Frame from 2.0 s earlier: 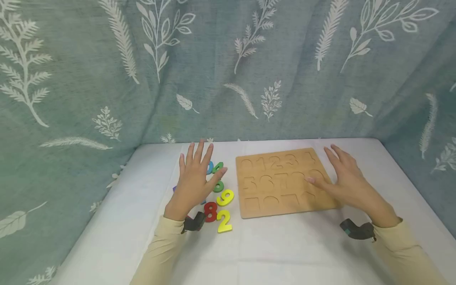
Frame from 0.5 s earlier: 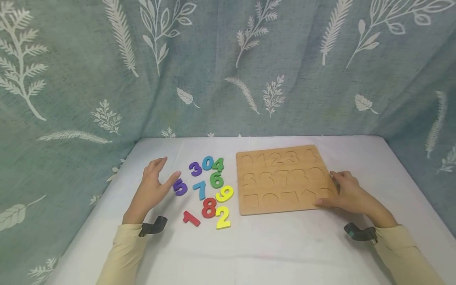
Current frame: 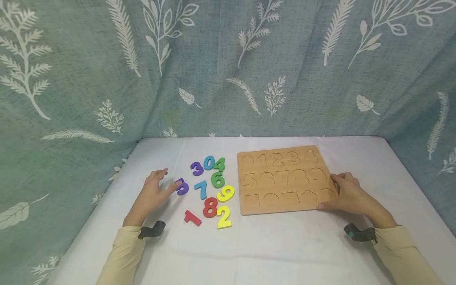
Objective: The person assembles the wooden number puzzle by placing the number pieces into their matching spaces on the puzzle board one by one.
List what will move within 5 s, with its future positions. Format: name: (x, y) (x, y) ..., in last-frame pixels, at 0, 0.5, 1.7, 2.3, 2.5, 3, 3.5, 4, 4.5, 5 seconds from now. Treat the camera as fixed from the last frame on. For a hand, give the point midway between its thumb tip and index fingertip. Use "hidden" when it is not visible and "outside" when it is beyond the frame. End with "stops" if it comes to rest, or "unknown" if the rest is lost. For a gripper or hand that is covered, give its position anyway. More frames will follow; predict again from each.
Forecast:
purple wooden number 5: (182, 188) (182, 188) (182, 185) (185, 181) (189, 179) (198, 176) (206, 172) (215, 168) (223, 169) (232, 170)
left hand: (166, 176) (170, 186) (174, 186) (178, 182) (181, 181) (189, 177) (198, 173) (208, 170) (217, 170) (225, 170)

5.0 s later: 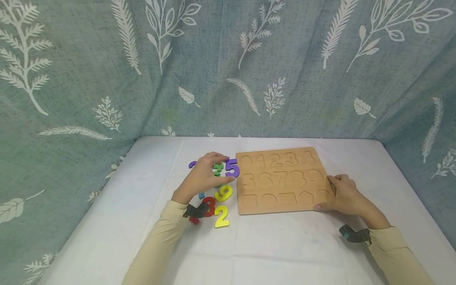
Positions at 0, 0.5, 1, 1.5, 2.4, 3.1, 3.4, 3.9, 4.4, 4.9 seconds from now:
purple wooden number 5: (232, 169) (240, 171) (245, 174) (248, 177) (248, 180) stops
left hand: (224, 170) (231, 172) (236, 174) (239, 178) (241, 181) (240, 181) (240, 181) (240, 181) (234, 173) (217, 161)

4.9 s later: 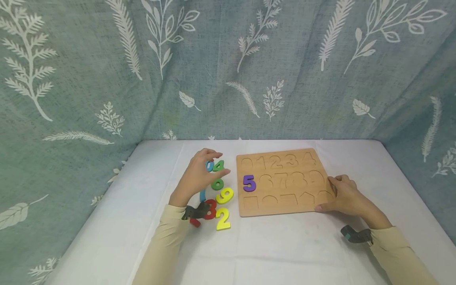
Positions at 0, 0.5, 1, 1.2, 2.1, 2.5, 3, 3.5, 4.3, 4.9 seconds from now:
left hand: (218, 163) (191, 151) (182, 149) (180, 150) (184, 159) (185, 164) (187, 170) (187, 171) (188, 171) (188, 168)

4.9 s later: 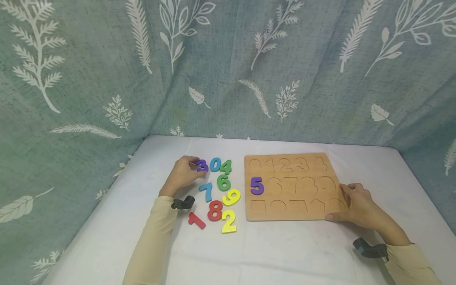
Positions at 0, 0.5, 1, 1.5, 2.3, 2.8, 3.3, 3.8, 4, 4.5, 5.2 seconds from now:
purple wooden number 3: (202, 165) (207, 161) (215, 157) (234, 150) (269, 147) (286, 149) (297, 151) (302, 154) (303, 155) (303, 159) (302, 162)
left hand: (194, 166) (199, 161) (207, 157) (226, 151) (260, 148) (277, 150) (288, 151) (294, 154) (297, 156) (294, 159) (294, 162)

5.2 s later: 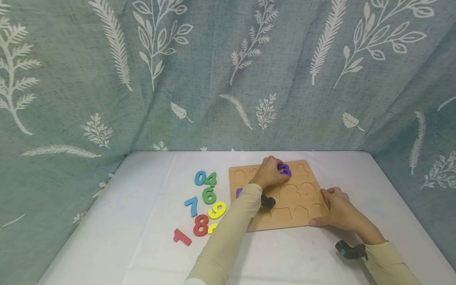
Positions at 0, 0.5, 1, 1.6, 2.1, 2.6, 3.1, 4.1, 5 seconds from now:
left hand: (278, 170) (277, 172) (277, 171) (274, 164) (247, 158) (214, 162) (197, 176) (200, 194) (201, 196)

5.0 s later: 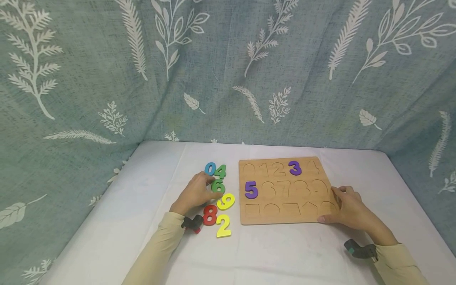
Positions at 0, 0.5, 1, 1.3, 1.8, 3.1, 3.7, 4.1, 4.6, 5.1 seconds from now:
green wooden number 6: (218, 187) (218, 186) (219, 184) (221, 184) (227, 181) (252, 176) (262, 179) (265, 181) (267, 185) (268, 188)
left hand: (210, 187) (210, 186) (211, 184) (213, 182) (219, 181) (244, 177) (253, 180) (257, 184) (259, 187) (258, 190)

